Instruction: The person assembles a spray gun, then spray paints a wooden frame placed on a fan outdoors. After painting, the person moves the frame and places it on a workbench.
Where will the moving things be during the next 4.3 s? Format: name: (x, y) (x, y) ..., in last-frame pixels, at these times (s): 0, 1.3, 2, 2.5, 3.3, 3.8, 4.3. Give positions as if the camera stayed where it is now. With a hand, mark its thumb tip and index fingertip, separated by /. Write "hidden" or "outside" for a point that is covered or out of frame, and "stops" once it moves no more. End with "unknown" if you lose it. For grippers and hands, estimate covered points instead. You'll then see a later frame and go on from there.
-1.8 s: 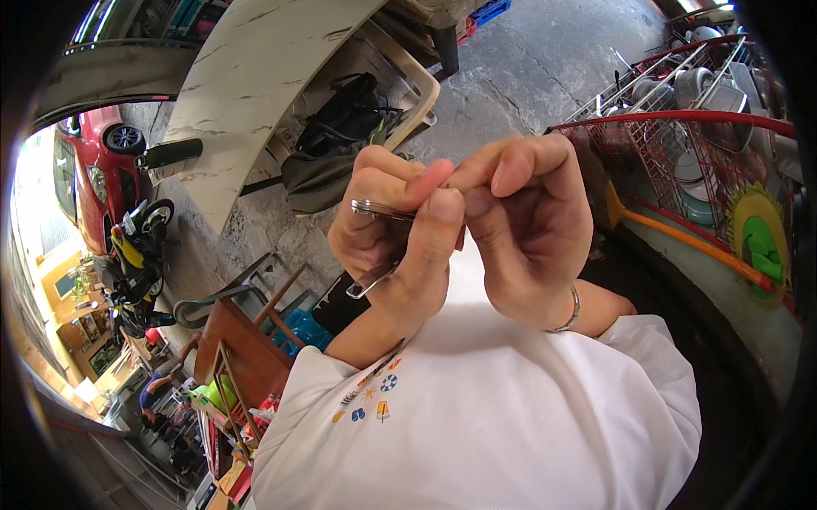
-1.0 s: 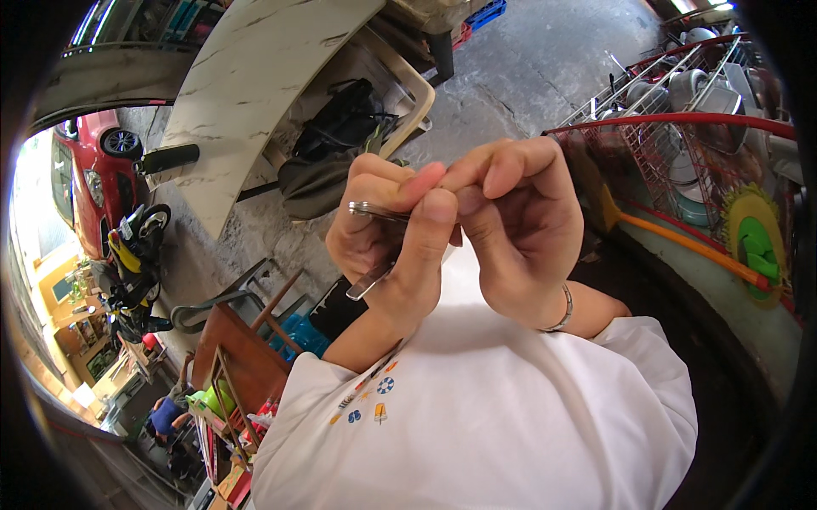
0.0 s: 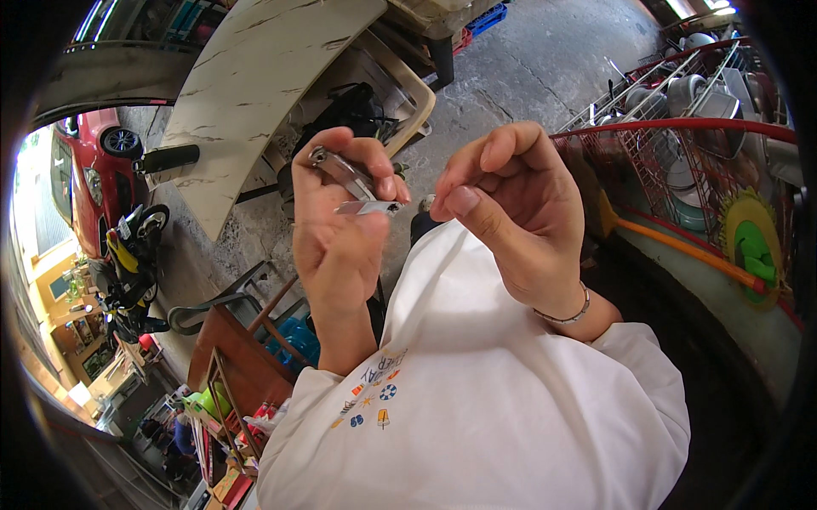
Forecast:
silver nail clipper: (350, 182) (337, 206) (333, 208) (333, 224) (314, 215) (369, 243) (395, 195)
left hand: (374, 207)/(347, 124) (338, 289)/(285, 146) (349, 285)/(280, 155) (361, 267)/(278, 192) (324, 288)/(271, 166) (434, 234)/(402, 201) (325, 179)/(410, 138)
right hand: (459, 201)/(486, 165) (437, 220)/(473, 197) (435, 214)/(473, 190) (438, 216)/(472, 196) (440, 232)/(472, 192) (455, 228)/(481, 197) (489, 212)/(499, 196)

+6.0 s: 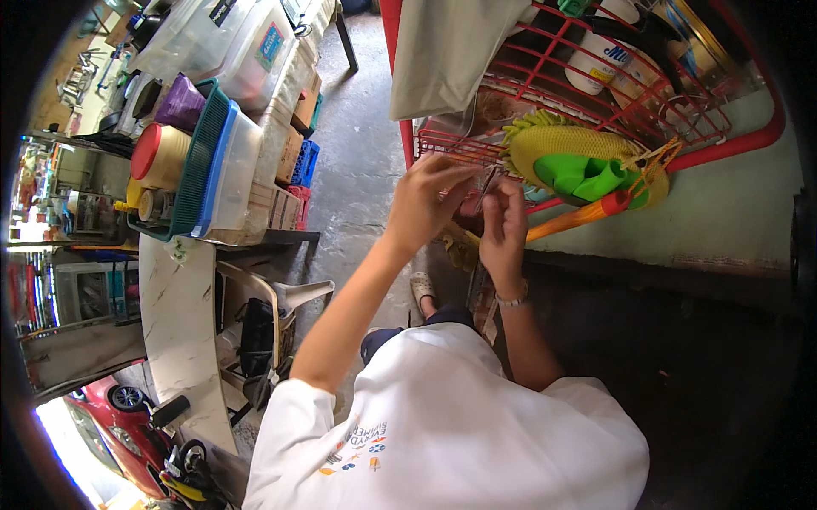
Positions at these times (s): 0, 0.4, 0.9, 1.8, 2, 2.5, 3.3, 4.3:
silver nail clipper: (488, 180) (494, 148) hidden hidden hidden hidden hidden hidden
left hand: (465, 185)/(476, 168) (489, 156)/(500, 130) (518, 141)/(509, 136) (318, 467)/(321, 463) (280, 477)/(282, 473) (258, 487)/(260, 486) outside outside
right hand: (489, 199)/(481, 198) (495, 160)/(496, 155) (514, 141)/(515, 137) (296, 419)/(305, 404) (256, 451)/(257, 438) (193, 492)/(192, 489) outside outside

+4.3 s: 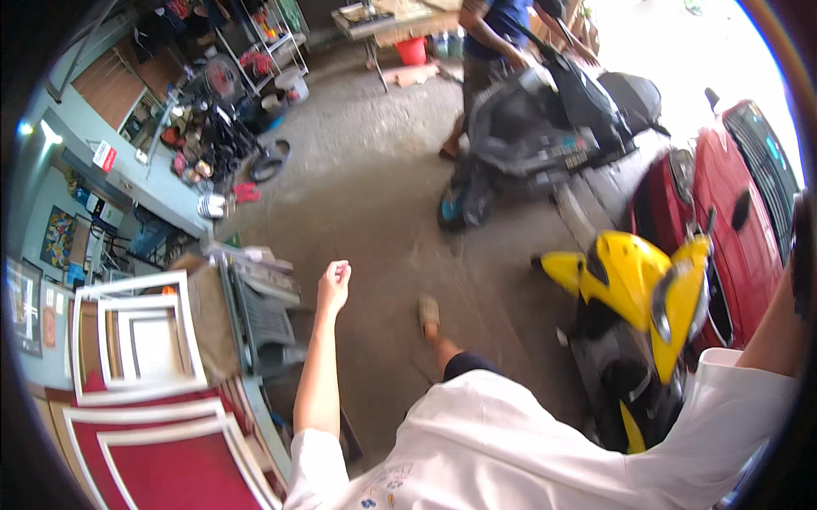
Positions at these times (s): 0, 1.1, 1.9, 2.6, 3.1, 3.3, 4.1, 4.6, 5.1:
red air hose: hidden (582, 62) (582, 62) (582, 62) (582, 62) (582, 62) (582, 62) (572, 4) outside
left hand: (348, 267)/(345, 264) (361, 63)/(363, 67) (485, 24)/(484, 27) (553, 24)/(551, 28) (575, 7)/(574, 13) (571, 9)/(571, 13) outside stops
right hand: (719, 59)/(712, 36) (425, 120)/(420, 136) (515, 39)/(507, 44) (593, 26)/(591, 29) (569, 14)/(568, 11) (569, 13)/(569, 12) (590, 19)/(593, 22) (589, 12)/(590, 15) outside

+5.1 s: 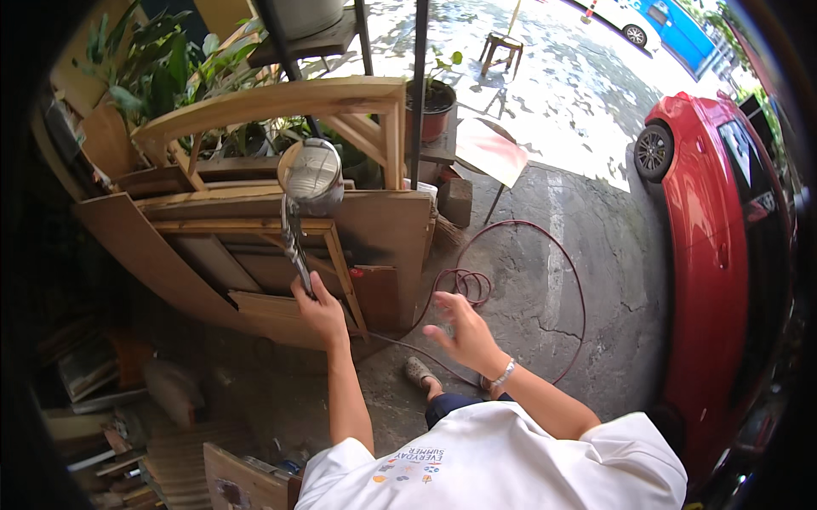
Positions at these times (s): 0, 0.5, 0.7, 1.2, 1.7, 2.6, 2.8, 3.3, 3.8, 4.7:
metal spray gun with cup: (303, 198) (597, 178) (654, 161) (700, 122) (700, 81) (630, 12) (621, 7) (600, 6) (597, 4) outside
red air hose: (470, 286) (575, 255) (639, 201) (620, 234) (648, 189) (618, 89) (614, 76) (612, 70) (611, 69) (597, 41)
left hand: (313, 274)/(308, 275) (550, 269)/(539, 265) (615, 238)/(607, 234) (610, 242)/(604, 245) (593, 183)/(590, 184) (579, 85)/(577, 91) (573, 69)/(572, 74) (575, 56)/(576, 59) (574, 52)/(576, 55) (579, 40)/(581, 42)
right hand: (427, 331)/(440, 296) (534, 238)/(545, 213) (606, 198)/(611, 188) (682, 133)/(681, 136) (696, 88)/(692, 90) (629, 16)/(627, 19) (620, 11)/(618, 13) (603, 15)/(602, 17) (601, 18)/(600, 17) outside

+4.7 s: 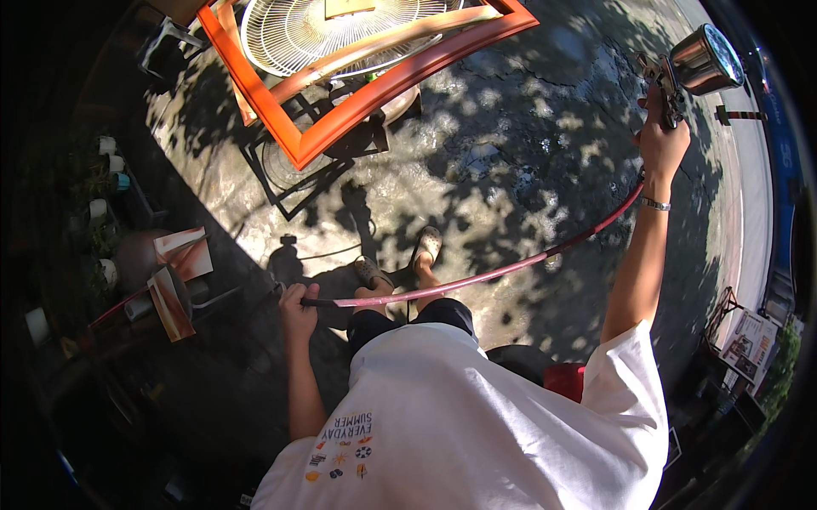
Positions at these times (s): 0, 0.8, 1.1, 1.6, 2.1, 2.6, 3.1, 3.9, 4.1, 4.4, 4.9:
metal spray gun with cup: (680, 74) (426, 272) (509, 156) (639, 48) (644, 3) (495, 79) (430, 91) (675, 42) (663, 77) (589, 170) (411, 288)
red air hose: (492, 274) (362, 370) (381, 369) (483, 312) (506, 304) (386, 374) (371, 382) (476, 256) (468, 299) (380, 354) (327, 362)
left hand: (316, 283)/(302, 299) (242, 278)/(237, 290) (250, 277)/(243, 291) (297, 274)/(284, 288) (312, 262)/(299, 274) (253, 264)/(246, 274) (247, 266)/(244, 273) (287, 257)/(273, 274) (271, 257)/(264, 270) (248, 260)/(246, 268) (237, 267)/(231, 277)
right hand: (653, 86)/(645, 100) (382, 363)/(403, 329) (470, 244)/(473, 241) (625, 83)/(620, 94) (635, 26)/(635, 50) (471, 183)/(481, 180) (414, 190)/(435, 186) (647, 47)/(644, 73) (642, 93)/(628, 110) (544, 226)/(539, 225) (388, 359)/(400, 332)

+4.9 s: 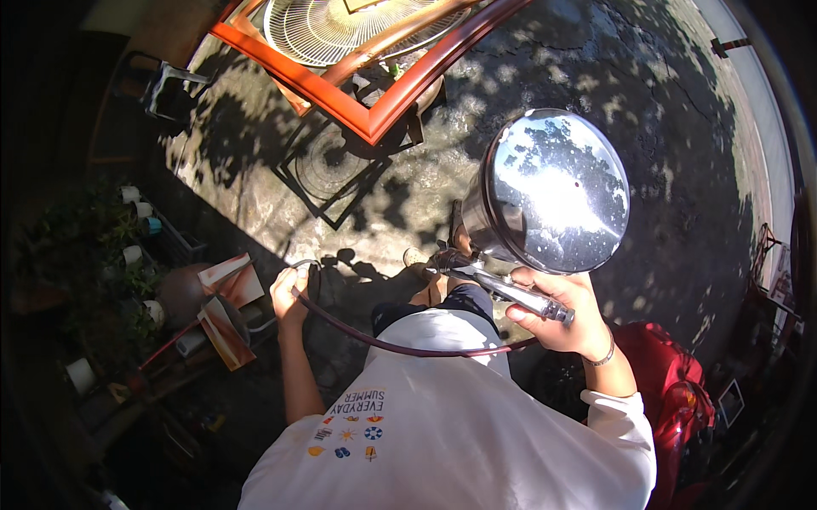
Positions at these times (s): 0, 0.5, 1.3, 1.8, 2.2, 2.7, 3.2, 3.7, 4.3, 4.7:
metal spray gun with cup: (517, 236) (635, 55) outside (543, 33) (558, 5) hidden hidden outside outside outside
red air hose: (415, 352) (498, 295) (586, 263) (447, 366) (448, 360) (495, 222) (247, 173) (173, 235) (190, 156) (224, 88)
left hand: (303, 269)/(297, 282) (323, 259)/(315, 273) (363, 246)/(352, 258) (289, 255)/(281, 269) (281, 258)/(273, 270) (289, 253)/(264, 269) (117, 222)/(129, 231) (106, 197)/(119, 202) (102, 179)/(114, 189) (122, 144)/(119, 158)
right hand: (505, 316)/(514, 284) (618, 91)/(611, 100) outside (544, 134)/(551, 142) (559, 68)/(569, 97) outside unknown

